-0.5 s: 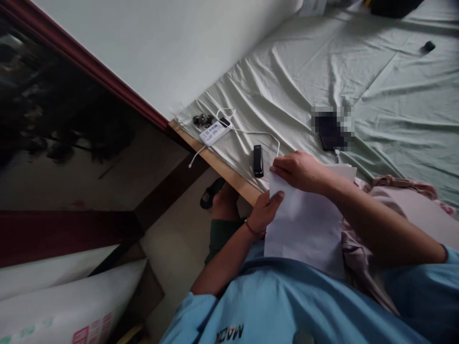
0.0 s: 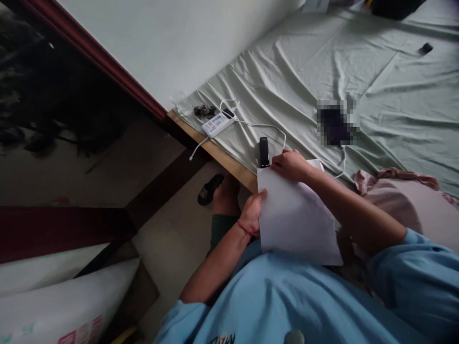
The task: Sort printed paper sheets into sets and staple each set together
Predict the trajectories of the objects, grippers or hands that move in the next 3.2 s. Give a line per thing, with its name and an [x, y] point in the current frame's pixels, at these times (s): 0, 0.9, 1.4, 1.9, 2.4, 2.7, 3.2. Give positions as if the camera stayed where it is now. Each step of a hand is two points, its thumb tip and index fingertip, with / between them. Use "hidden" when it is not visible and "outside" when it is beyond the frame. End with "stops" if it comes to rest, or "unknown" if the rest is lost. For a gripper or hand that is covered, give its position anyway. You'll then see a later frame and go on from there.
stack of printed paper sheets: [296, 214] [293, 211] [298, 212] [303, 196] [302, 193] [298, 192] [300, 190]
left hand: [269, 188]/[272, 196] [269, 191]/[269, 201] [268, 199]/[267, 211] [272, 188]/[274, 194] [274, 187]/[266, 204] [271, 186]/[267, 202] [276, 187]/[275, 184]
right hand: [272, 165]/[275, 170] [275, 167]/[257, 162] [316, 159]/[311, 148] [331, 176]/[329, 182] [330, 177]/[324, 178] [322, 181]/[326, 182] [329, 180]/[331, 181]

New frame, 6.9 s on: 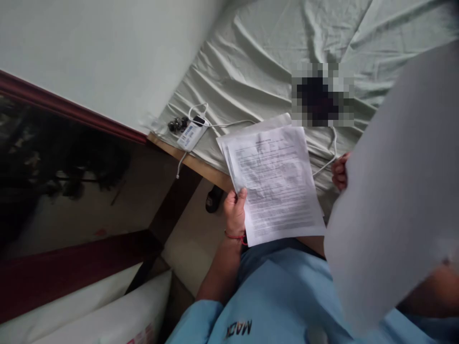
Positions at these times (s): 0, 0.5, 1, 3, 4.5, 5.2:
stack of printed paper sheets: [273, 183] [249, 182] [244, 183] [280, 195] [245, 180] [254, 181]
paper sheets with blank white top page: hidden [308, 173] [300, 190] [364, 160] [308, 177] [329, 166]
left hand: [246, 188]/[246, 187] [249, 191]/[245, 187] [247, 193]/[245, 188] [253, 201]/[263, 191] [247, 190]/[246, 194] [252, 189]/[232, 170]

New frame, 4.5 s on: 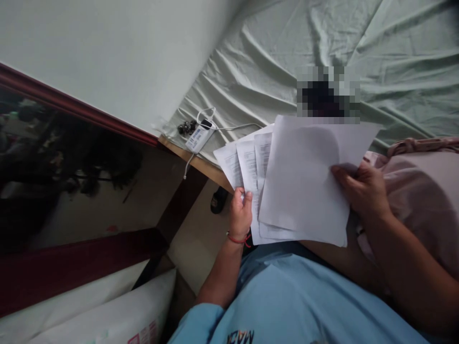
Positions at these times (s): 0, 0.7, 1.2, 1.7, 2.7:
stack of printed paper sheets: [250, 182] [258, 183] [285, 191] [282, 193] [253, 180]
paper sheets with blank white top page: [312, 180] [333, 170] [344, 177] [356, 186] [312, 175]
left hand: [251, 192]/[249, 195] [256, 191]/[237, 172] [260, 192]/[264, 187] [262, 195]/[265, 191] [260, 192]/[257, 195]
right hand: [332, 169]/[334, 171] [351, 161]/[354, 159] unknown

